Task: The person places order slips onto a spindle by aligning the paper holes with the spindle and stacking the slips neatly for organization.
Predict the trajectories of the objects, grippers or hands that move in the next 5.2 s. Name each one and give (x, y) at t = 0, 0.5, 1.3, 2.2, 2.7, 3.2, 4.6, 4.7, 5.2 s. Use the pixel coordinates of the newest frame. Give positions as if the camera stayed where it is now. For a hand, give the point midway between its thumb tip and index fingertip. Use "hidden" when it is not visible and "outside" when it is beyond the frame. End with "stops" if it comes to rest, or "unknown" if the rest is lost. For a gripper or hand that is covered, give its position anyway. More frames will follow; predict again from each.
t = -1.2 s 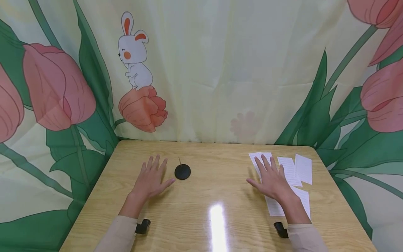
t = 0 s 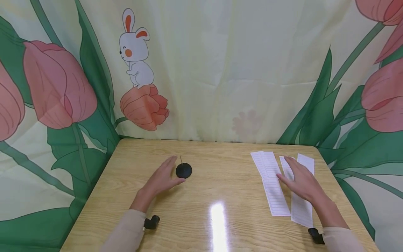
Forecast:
white lined order slip: (306, 165) (306, 165) (306, 165) (306, 168) (306, 168) (306, 167) (305, 163) (305, 162) (297, 156)
right hand: (284, 166) (301, 165) (318, 168) (316, 174) (317, 178) (318, 178) (320, 171) (320, 169) (312, 163)

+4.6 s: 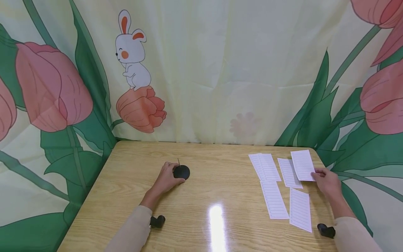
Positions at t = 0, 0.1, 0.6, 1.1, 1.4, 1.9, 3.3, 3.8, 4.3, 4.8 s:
white lined order slip: (303, 165) (303, 164) (295, 158) (282, 152) (273, 150) (259, 147) (221, 149) (213, 151) (207, 152) (200, 155)
left hand: (184, 173) (184, 173) (184, 173) (184, 173) (184, 171) (181, 166) (193, 143) (196, 143) (192, 144) (185, 148)
right hand: (318, 172) (318, 171) (310, 165) (296, 157) (287, 154) (273, 151) (234, 150) (226, 151) (221, 153) (215, 155)

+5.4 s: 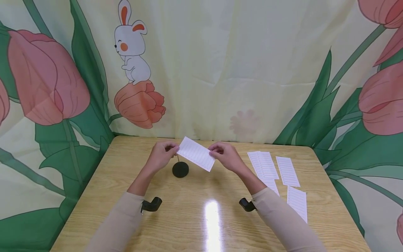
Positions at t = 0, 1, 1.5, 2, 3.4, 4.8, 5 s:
white lined order slip: (196, 154) (195, 154) (196, 155) (196, 156) (194, 170) (194, 175) (194, 175)
left hand: (180, 149) (179, 151) (180, 151) (180, 152) (180, 163) (178, 164) (177, 164)
right hand: (211, 153) (210, 153) (210, 154) (210, 156) (208, 172) (217, 176) (224, 175)

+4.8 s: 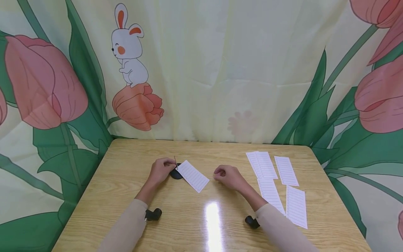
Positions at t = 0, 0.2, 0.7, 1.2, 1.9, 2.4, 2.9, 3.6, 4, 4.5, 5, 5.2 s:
right hand: (216, 177) (222, 176) (242, 171) (264, 166) (290, 169) (298, 172) (297, 177) (299, 177) (298, 178) (299, 177) (300, 172) (300, 171)

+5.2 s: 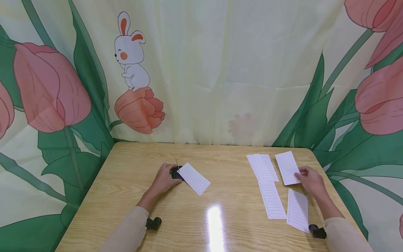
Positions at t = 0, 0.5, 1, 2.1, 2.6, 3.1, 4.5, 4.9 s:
white lined order slip: (288, 168) (283, 164) (273, 159) (238, 153) (223, 154) (213, 155) (195, 156) (194, 158)
left hand: (181, 174) (180, 171) (178, 165) (183, 147) (191, 144) (196, 144) (179, 150) (178, 154)
right hand: (301, 173) (296, 169) (284, 164) (251, 157) (236, 156) (226, 157) (206, 157) (205, 159)

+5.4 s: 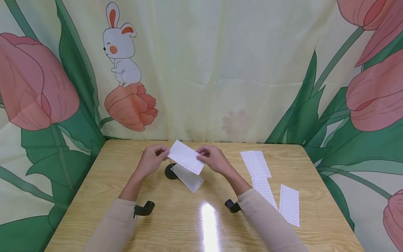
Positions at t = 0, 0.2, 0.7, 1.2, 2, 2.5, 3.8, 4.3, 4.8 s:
white lined order slip: (186, 157) (186, 158) (187, 159) (187, 160) (187, 169) (187, 173) stops
left hand: (171, 153) (171, 153) (171, 154) (171, 156) (173, 162) (173, 166) stops
right hand: (198, 157) (198, 157) (199, 159) (198, 161) (199, 171) (200, 175) (203, 178) (212, 175) (230, 173)

